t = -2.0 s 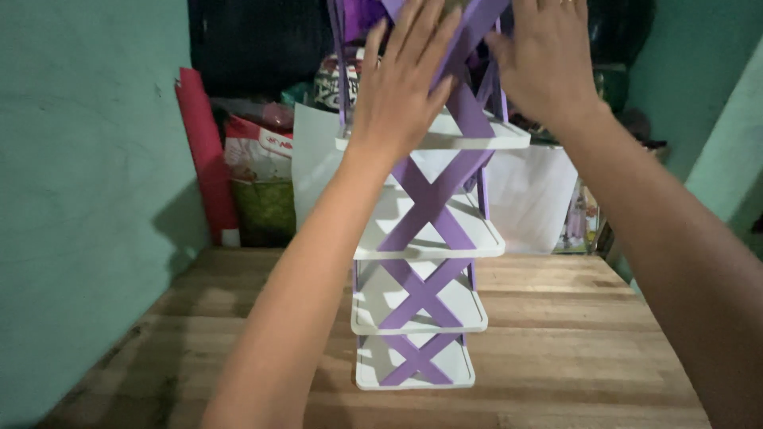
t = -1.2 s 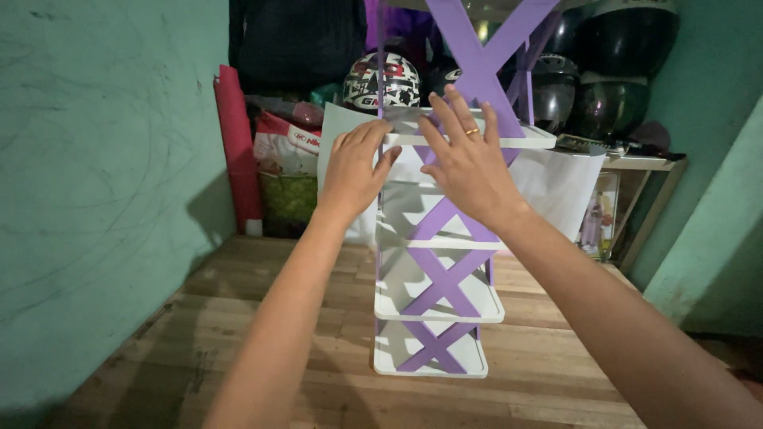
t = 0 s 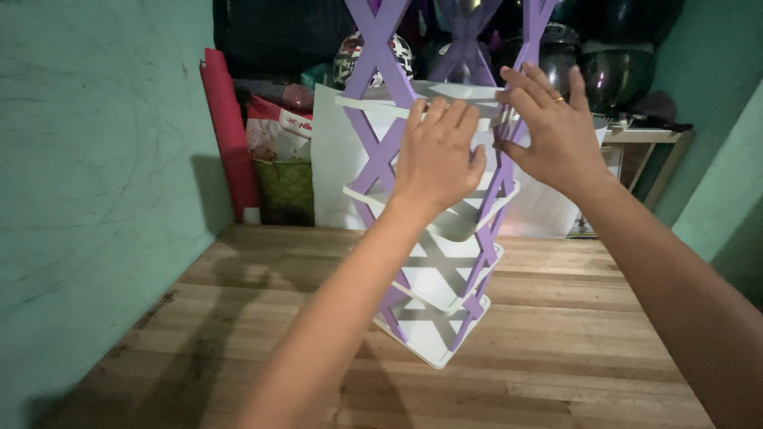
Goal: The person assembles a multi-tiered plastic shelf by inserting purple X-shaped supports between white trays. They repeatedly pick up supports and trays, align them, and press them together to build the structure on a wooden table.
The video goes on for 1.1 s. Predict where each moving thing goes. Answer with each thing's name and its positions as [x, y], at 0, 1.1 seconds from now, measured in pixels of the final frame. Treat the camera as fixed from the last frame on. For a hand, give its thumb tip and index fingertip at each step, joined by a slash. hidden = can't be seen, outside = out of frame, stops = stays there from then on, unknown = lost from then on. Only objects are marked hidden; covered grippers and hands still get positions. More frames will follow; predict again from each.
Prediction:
left hand: [481, 148]/[474, 112] [399, 110]/[379, 76]

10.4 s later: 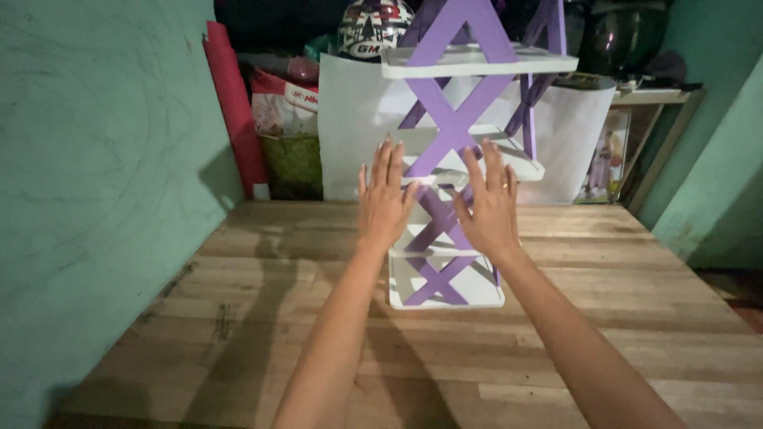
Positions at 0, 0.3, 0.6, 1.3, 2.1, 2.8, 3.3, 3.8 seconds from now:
white and purple tiered plastic shelf: [463, 149] [466, 150] [462, 152] [442, 156] [445, 158] [456, 153] stops
left hand: [417, 180]/[399, 143] [412, 189]/[404, 171] [421, 207]/[415, 176] [485, 224]/[487, 180] [386, 167]/[365, 151] [407, 195]/[399, 165] [407, 209]/[418, 162] [415, 215]/[427, 162]
right hand: [457, 196]/[470, 148] [449, 217]/[474, 171] [450, 216]/[482, 169] [494, 173]/[510, 154] [470, 191]/[497, 170] [518, 173]/[527, 157] [490, 197]/[504, 155] [481, 212]/[499, 159]

